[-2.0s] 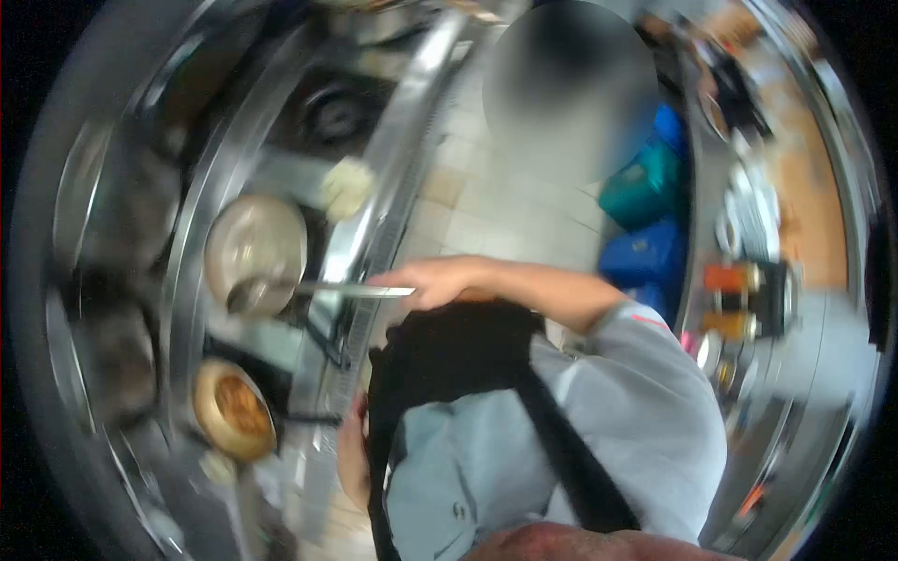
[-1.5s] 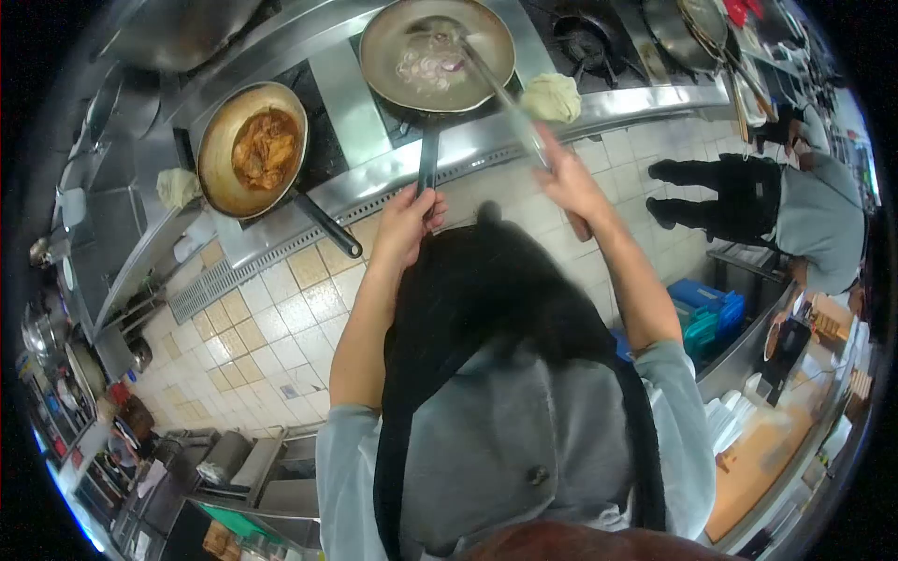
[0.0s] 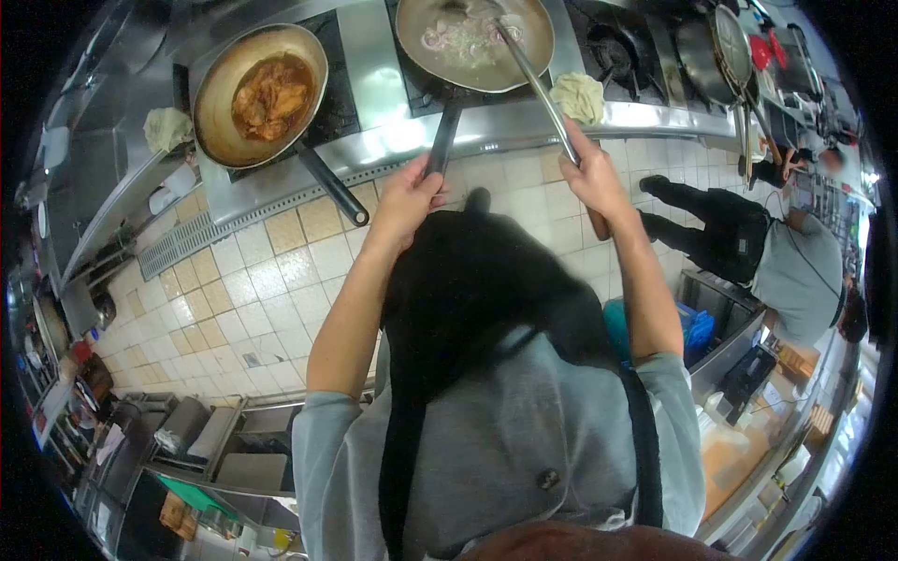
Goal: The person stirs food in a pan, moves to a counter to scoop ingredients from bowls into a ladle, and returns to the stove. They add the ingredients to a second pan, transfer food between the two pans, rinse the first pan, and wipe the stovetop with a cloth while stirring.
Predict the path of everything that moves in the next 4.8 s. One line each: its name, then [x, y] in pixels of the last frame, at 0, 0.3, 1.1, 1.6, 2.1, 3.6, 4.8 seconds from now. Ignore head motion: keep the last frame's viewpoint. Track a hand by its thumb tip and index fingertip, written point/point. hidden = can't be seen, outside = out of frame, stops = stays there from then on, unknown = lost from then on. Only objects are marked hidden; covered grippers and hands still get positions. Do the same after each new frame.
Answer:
long steel ladle with wooden handle: [547, 107] [573, 122] [531, 115] [555, 105] [570, 153] [543, 103] [555, 102]
right hand: [569, 155]/[569, 112] [643, 213]/[629, 161] [553, 190]/[555, 152] [565, 162]/[574, 127] [614, 235]/[610, 196] [578, 160]/[575, 117] [590, 169]/[588, 131]

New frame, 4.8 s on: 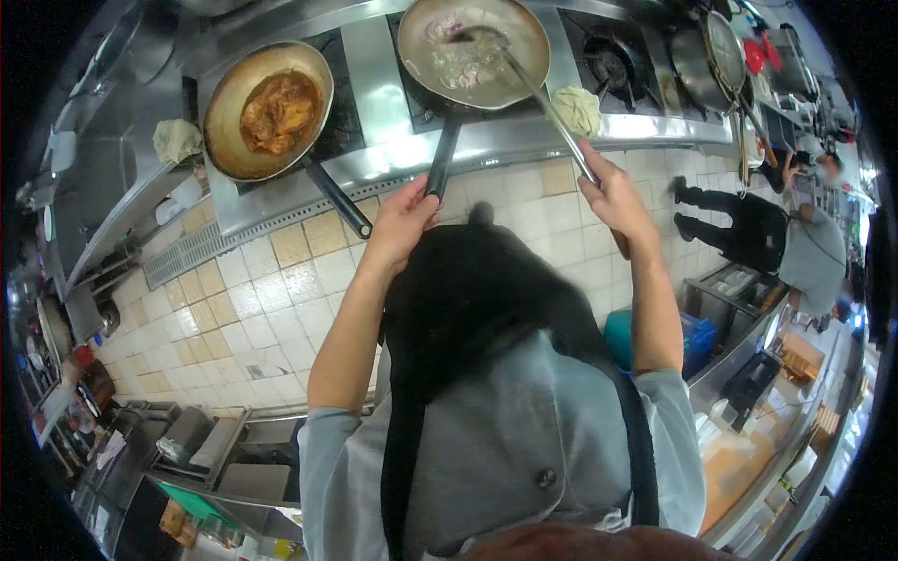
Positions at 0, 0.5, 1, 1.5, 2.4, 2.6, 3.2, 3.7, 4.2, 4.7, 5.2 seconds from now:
long steel ladle with wooden handle: [551, 115] [546, 132] [558, 116] [524, 144] [531, 109] [557, 132] [547, 109] [524, 135] [558, 107] [473, 83] [345, 112]
left hand: [435, 194]/[431, 175] [434, 200]/[426, 181] [432, 199]/[426, 182] [432, 197]/[427, 183] [427, 196]/[424, 185] [430, 193]/[427, 183] [433, 201]/[425, 186] [429, 198]/[423, 187] [305, 210]/[304, 204] [318, 208]/[314, 219] [310, 219]/[307, 224]
right hand: [587, 178]/[584, 141] [597, 208]/[590, 166] [575, 179]/[579, 147] [558, 208]/[554, 172] [561, 168]/[561, 128] [609, 202]/[603, 158] [575, 172]/[576, 135] [556, 213]/[555, 175] [575, 187]/[580, 153] [517, 163]/[503, 131] [377, 150]/[371, 127]

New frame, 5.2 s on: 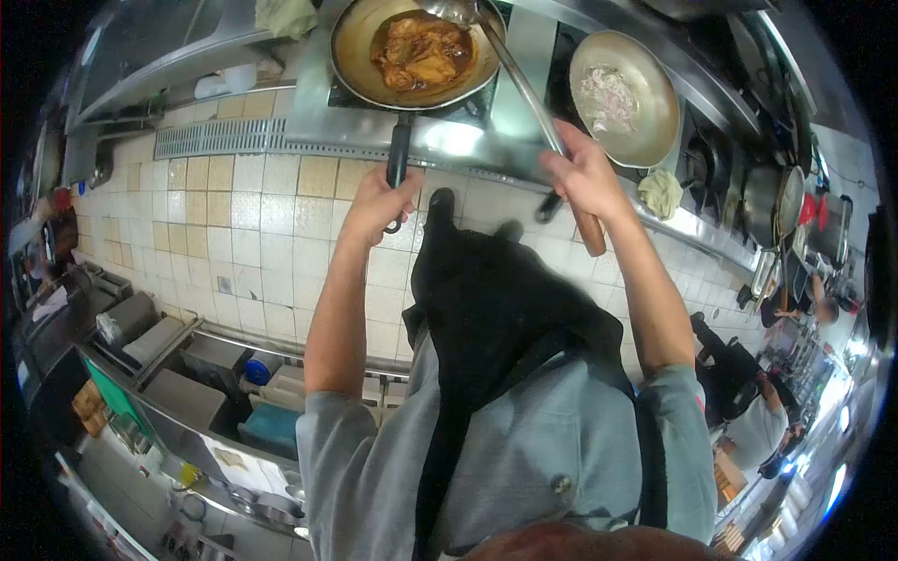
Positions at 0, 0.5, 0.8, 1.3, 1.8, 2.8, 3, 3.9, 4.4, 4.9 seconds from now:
long steel ladle with wooden handle: [529, 98] [505, 104] [509, 109] [577, 118] [613, 140] [578, 168] [579, 176] [693, 209] [674, 214] [688, 192]
golden-stained frying pan with black handle: [418, 46] [414, 42] [410, 36] [427, 15] [472, 45] [469, 9] [462, 6] [489, 33] [524, 31] [573, 58]
sauced chicken pieces: [421, 53] [407, 60] [398, 53] [440, 36] [486, 63] [468, 35] [449, 28] [651, 74] [630, 122] [630, 122]
left hand: [422, 174]/[412, 177] [400, 177]/[396, 175] [387, 181]/[377, 177] [414, 185]/[409, 182] [427, 215]/[420, 212] [465, 176]/[448, 169] [451, 171]/[436, 166] [468, 195]/[461, 187] [489, 196]/[483, 186] [520, 212]/[514, 199]
right hand: [545, 153]/[540, 126] [543, 161]/[527, 149] [552, 168]/[527, 157] [622, 191]/[588, 170] [643, 230]/[622, 202] [600, 247]/[578, 232] [611, 246]/[580, 236] [693, 279]/[678, 261] [656, 265]/[661, 246] [675, 265]/[676, 241]

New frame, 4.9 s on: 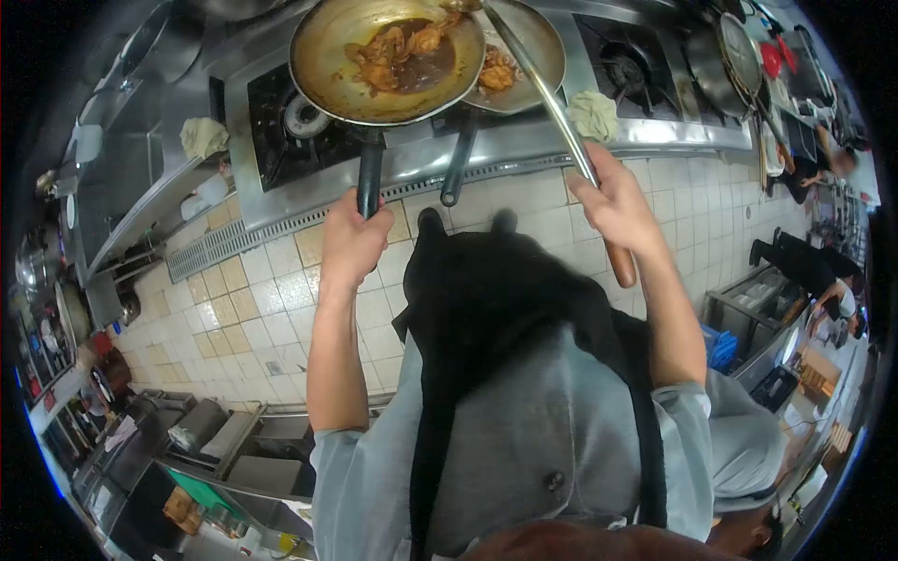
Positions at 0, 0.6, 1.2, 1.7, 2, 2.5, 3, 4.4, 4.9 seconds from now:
long steel ladle with wooden handle: [544, 95] [519, 101] [469, 130] [451, 141] [476, 122] [566, 125] [575, 112] [559, 101] [580, 93]
golden-stained frying pan with black handle: [387, 55] [369, 60] [373, 44] [343, 35] [350, 43] [344, 51] [379, 43] [344, 53] [356, 53]
left hand: [389, 208]/[381, 201] [376, 213]/[372, 211] [404, 188]/[390, 186] [373, 174]/[360, 174] [378, 185]/[370, 179] [363, 193]/[358, 187] [389, 194]/[383, 189] [364, 199]/[359, 193] [366, 211]/[361, 207]
right hand: [575, 175]/[568, 150] [553, 181]/[542, 160] [497, 192]/[485, 191] [524, 203]/[493, 202] [548, 183]/[512, 180] [578, 186]/[572, 175] [594, 188]/[581, 167] [590, 184]/[571, 170] [601, 191]/[590, 166]

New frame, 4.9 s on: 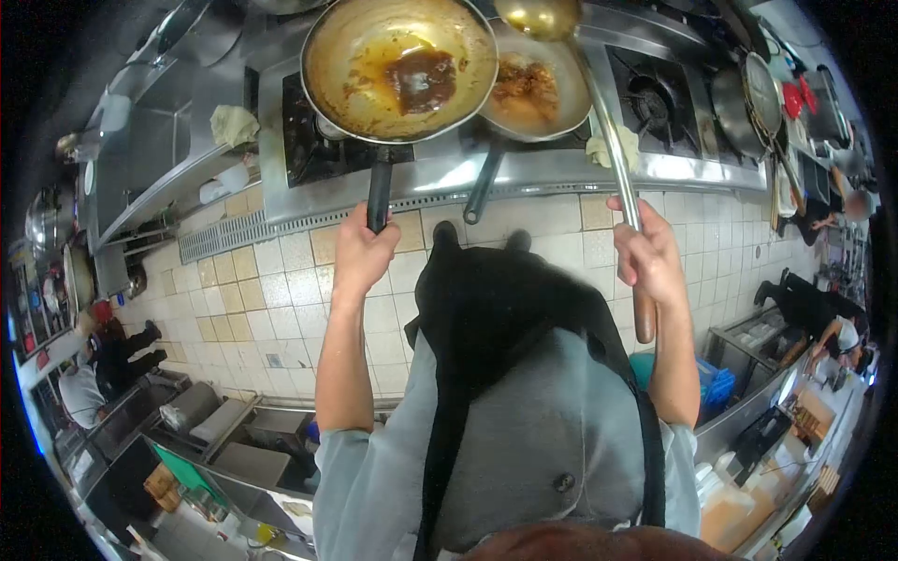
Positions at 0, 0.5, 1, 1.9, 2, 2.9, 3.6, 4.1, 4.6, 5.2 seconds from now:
long steel ladle with wooden handle: [608, 130] [506, 154] [543, 143] [507, 160] [542, 160] [533, 144] [233, 231] [199, 164] [165, 154] [176, 155]
golden-stained frying pan with black handle: [398, 66] [420, 67] [393, 72] [379, 74] [368, 79] [261, 278] [146, 293] [94, 219] [129, 155] [169, 133]
left hand: [393, 221]/[388, 216] [396, 228]/[393, 222] [386, 226]/[380, 221] [387, 224]/[383, 217] [382, 230]/[378, 224] [371, 390]/[362, 387] [190, 360]/[196, 366] [114, 263]/[122, 268] [128, 206]/[129, 210] [157, 169]/[154, 175]
right hand: [618, 226]/[610, 201] [584, 250]/[575, 212] [578, 237]/[569, 210] [582, 234]/[546, 227] [597, 234]/[566, 221] [582, 235]/[563, 211] [284, 296]/[277, 279] [223, 208]/[220, 196] [173, 203]/[174, 188] [170, 213]/[176, 196]

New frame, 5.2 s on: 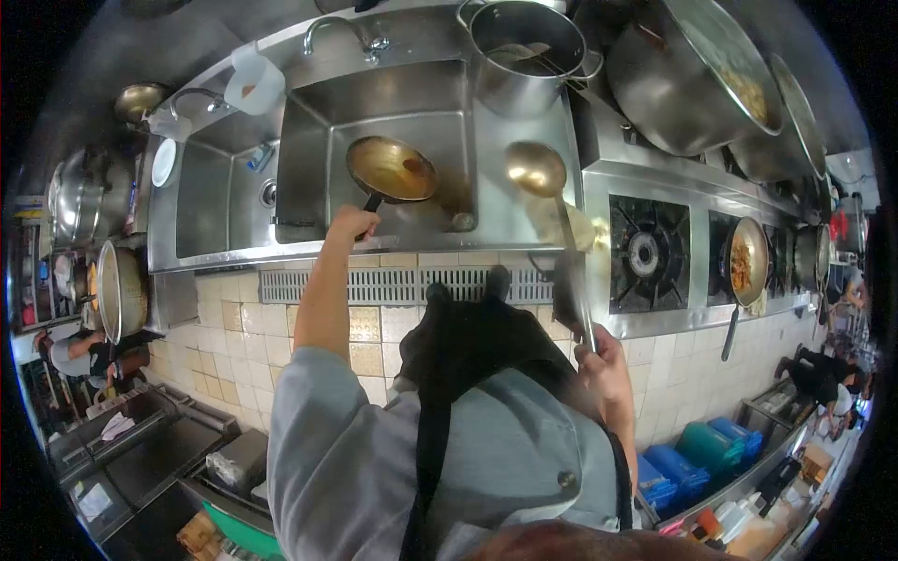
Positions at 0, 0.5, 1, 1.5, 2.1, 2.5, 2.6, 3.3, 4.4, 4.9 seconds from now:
long steel ladle with wooden handle: [572, 266] [559, 235] [539, 254] [534, 261] [535, 259] [553, 269] [556, 273] [629, 334] [815, 179] [787, 109]
chrome tap handle: [376, 46] [376, 46] [381, 44] [376, 42] [376, 42] [386, 47] [382, 47] [381, 47] [429, 28] [429, 28]
left hand: [374, 217]/[369, 225] [349, 207]/[338, 204] [384, 32]/[392, 41] [354, 82]/[363, 80] [346, 73]/[351, 73] [388, 43]/[398, 47] [385, 40]/[397, 46] [386, 36]/[389, 49] [428, 320]/[425, 311] [426, 302]/[424, 297]
right hand: [581, 349]/[576, 325] [575, 318]/[573, 292] [514, 345]/[535, 319] [504, 349]/[529, 321] [499, 341]/[514, 325] [501, 345]/[524, 327] [500, 346]/[524, 328] [578, 379]/[590, 359] [819, 202]/[804, 183] [789, 126]/[777, 126]

